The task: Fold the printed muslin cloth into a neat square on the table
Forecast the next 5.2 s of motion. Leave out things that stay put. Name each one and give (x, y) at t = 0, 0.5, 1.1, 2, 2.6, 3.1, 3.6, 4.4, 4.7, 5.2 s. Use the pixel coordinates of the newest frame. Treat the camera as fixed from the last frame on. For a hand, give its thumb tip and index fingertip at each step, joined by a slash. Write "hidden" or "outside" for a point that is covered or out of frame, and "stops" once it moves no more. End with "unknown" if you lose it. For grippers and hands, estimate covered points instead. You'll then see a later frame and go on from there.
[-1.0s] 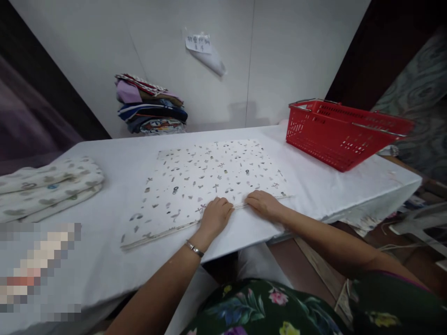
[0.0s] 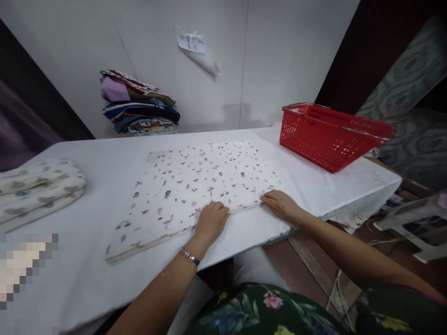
white printed muslin cloth: (200, 184) (199, 184) (201, 185) (212, 184) (218, 182) (214, 181) (215, 182) (206, 179) stops
left hand: (228, 213)/(228, 214) (228, 214)/(228, 216) (226, 216)/(227, 219) (173, 220)/(168, 209) (150, 220)/(138, 213) (151, 221)/(144, 211) (141, 223)/(130, 217) (273, 193)/(262, 181) (278, 192)/(270, 184) (271, 187)/(271, 185)
right hand: (266, 203)/(260, 201) (271, 204)/(264, 202) (281, 190)/(281, 188) unknown

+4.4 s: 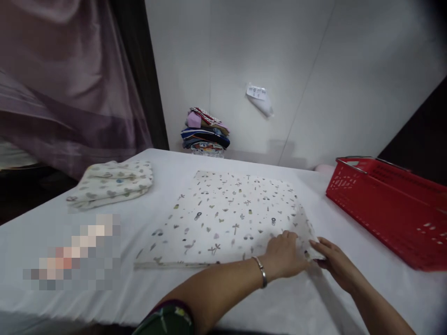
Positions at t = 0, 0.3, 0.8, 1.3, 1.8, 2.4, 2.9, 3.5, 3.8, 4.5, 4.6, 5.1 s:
white printed muslin cloth: (237, 213) (238, 215) (237, 214) (237, 215) (241, 220) (226, 214) (205, 225) (200, 227) (198, 226) (194, 226) (195, 228) (200, 217)
left hand: (312, 265)/(298, 239) (318, 263)/(308, 246) (309, 254)/(309, 250) (307, 257)/(307, 253) (314, 263)/(309, 255) (237, 245)/(239, 247) (169, 250)/(178, 246) (147, 256)/(155, 250) (145, 255)/(149, 256) (145, 247)/(144, 258) (143, 247)/(143, 257) (148, 244)/(146, 249)

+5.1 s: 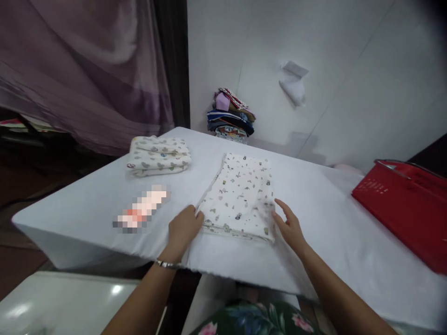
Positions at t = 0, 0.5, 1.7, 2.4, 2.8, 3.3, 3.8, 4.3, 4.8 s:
white printed muslin cloth: (242, 195) (243, 193) (242, 194) (241, 196) (242, 197) (244, 200) (248, 206) stops
left hand: (200, 212)/(195, 216) (200, 213)/(196, 215) (199, 214)/(197, 218) (201, 214)/(197, 218) (202, 215)/(197, 219) (203, 216)/(199, 217) (209, 237)/(205, 228) (234, 212)/(229, 198) (243, 190)/(234, 180)
right hand: (271, 214)/(271, 201) (262, 235)/(266, 213) (263, 232)/(257, 213) (274, 237)/(268, 222) (278, 242)/(268, 226) (278, 245)/(268, 229) (293, 254)/(280, 241) (261, 211)/(262, 198) (255, 195)/(259, 185)

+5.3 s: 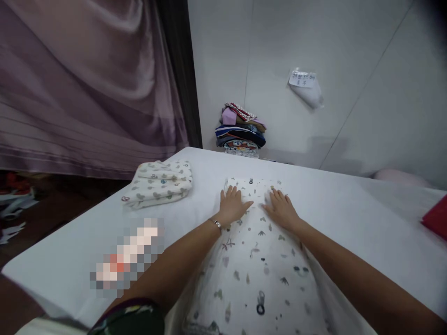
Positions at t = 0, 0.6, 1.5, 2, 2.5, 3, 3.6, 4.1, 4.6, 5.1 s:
left hand: (251, 202)/(240, 192) (246, 193)/(237, 184) (244, 208)/(238, 197) (229, 234)/(227, 224) (223, 225)/(219, 221) (206, 255)/(208, 256) (208, 269)/(214, 268) (213, 260)/(212, 263) (210, 260)/(211, 261) (214, 263)/(216, 263)
right hand: (264, 205)/(270, 194) (266, 192)/(272, 186) (268, 228)/(272, 214) (273, 271)/(276, 244) (271, 290)/(272, 258) (263, 276)/(260, 261) (215, 244)/(222, 249) (224, 244)/(224, 247) (227, 244)/(226, 235) (216, 245)/(220, 248)

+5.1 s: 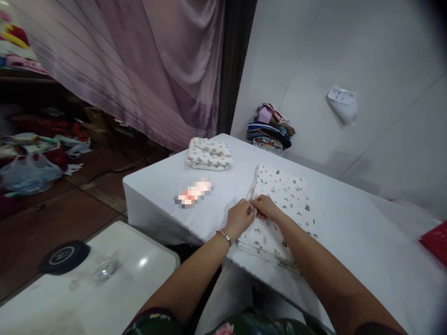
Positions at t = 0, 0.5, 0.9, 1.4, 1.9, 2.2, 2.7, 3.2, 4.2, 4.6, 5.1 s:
left hand: (251, 211)/(251, 212) (252, 206)/(250, 210) (248, 205)/(248, 205) (254, 209)/(255, 209) (252, 202)/(250, 201) (251, 199)/(249, 200) (250, 196)/(250, 194) (252, 201)/(249, 193) (252, 202)/(252, 193) (251, 202)/(252, 196) (252, 203)/(254, 199)
right hand: (251, 203)/(254, 205) (260, 206)/(261, 206) (258, 206)/(257, 204) (253, 203)/(254, 206) (258, 204)/(259, 206) (256, 203)/(256, 204) (253, 201)/(253, 203) (257, 203)/(254, 202) (267, 185)/(266, 187) (263, 181)/(263, 184) (252, 183)/(257, 185)

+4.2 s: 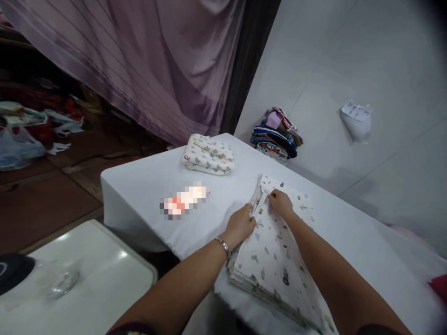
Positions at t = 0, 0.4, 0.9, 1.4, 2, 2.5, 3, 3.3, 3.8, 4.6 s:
white printed muslin cloth: (278, 242) (277, 242) (277, 241) (278, 243) (279, 243) (277, 244) (276, 242) (277, 241) (274, 238) (287, 237)
left hand: (251, 218)/(253, 208) (251, 219)/(252, 211) (252, 220)/(254, 215) (254, 221)/(258, 215) (254, 220)/(257, 212) (247, 219)/(250, 213) stops
right hand: (269, 199)/(268, 201) (266, 194)/(265, 197) (253, 194)/(259, 198) (254, 194)/(259, 198) (257, 198)/(260, 201) (255, 196)/(256, 197) (257, 192)/(258, 186) (260, 187)/(262, 181) (259, 193)/(261, 186) (249, 240)/(249, 224)

